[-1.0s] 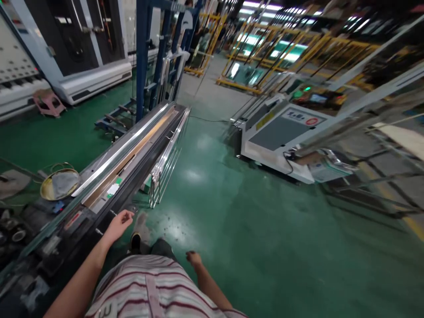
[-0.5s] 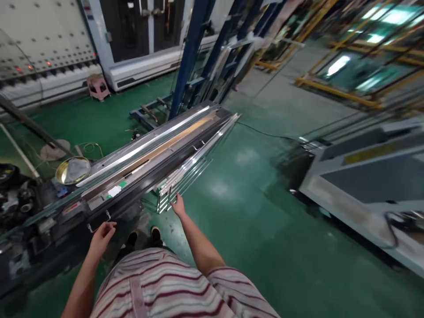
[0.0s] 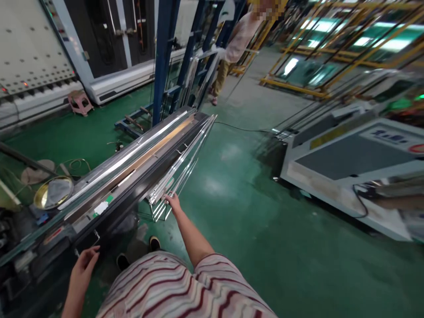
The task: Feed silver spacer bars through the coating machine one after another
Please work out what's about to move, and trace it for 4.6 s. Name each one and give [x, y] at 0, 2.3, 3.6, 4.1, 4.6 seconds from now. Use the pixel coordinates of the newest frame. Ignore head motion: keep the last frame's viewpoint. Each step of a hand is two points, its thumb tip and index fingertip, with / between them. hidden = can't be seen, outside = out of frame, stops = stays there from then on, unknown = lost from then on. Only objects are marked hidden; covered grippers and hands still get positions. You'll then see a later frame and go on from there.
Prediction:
silver rectangular spacer bar frame: [190, 162] [115, 167] [41, 211] [13, 245] outside
left hand: [98, 254]/[95, 257] [28, 212]/[13, 207] outside unknown
right hand: [166, 195]/[169, 193] [115, 170]/[118, 162] [63, 207]/[76, 200] [56, 188]/[70, 180] [5, 227]/[6, 232]

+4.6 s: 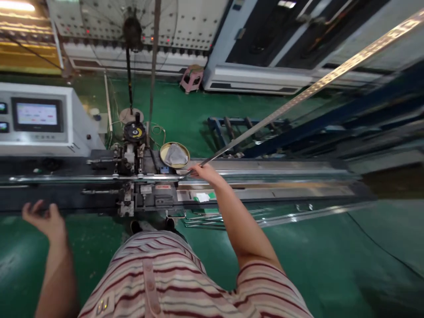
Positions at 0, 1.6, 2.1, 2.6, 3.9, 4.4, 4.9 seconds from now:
silver rectangular spacer bar frame: [132, 178] [204, 181] [363, 180] [285, 177] [202, 174] [165, 182] [98, 190]
left hand: [62, 209]/[37, 207] [179, 173]/[153, 165] [238, 169]/[226, 156] [193, 171]/[189, 158] unknown

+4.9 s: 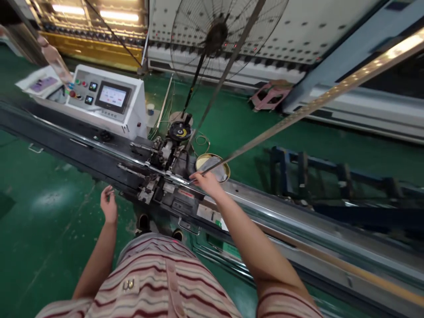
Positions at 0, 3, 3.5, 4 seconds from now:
silver rectangular spacer bar frame: [132, 160] [248, 198] [192, 175] [143, 159]
left hand: [113, 192]/[110, 187] [140, 144]/[130, 125] unknown
right hand: [193, 176]/[188, 178] [262, 207]/[266, 210] [280, 202]/[293, 201] [203, 171]/[197, 175]

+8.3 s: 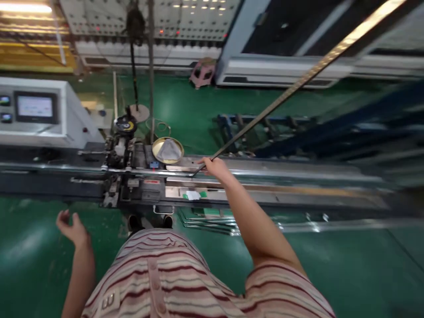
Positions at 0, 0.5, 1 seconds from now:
silver rectangular spacer bar frame: [132, 172] [61, 186] outside
left hand: [77, 212]/[64, 209] [50, 245]/[45, 241] [11, 264]/[14, 257]
right hand: [202, 160]/[198, 163] [133, 173]/[130, 177] [57, 183]/[59, 187]

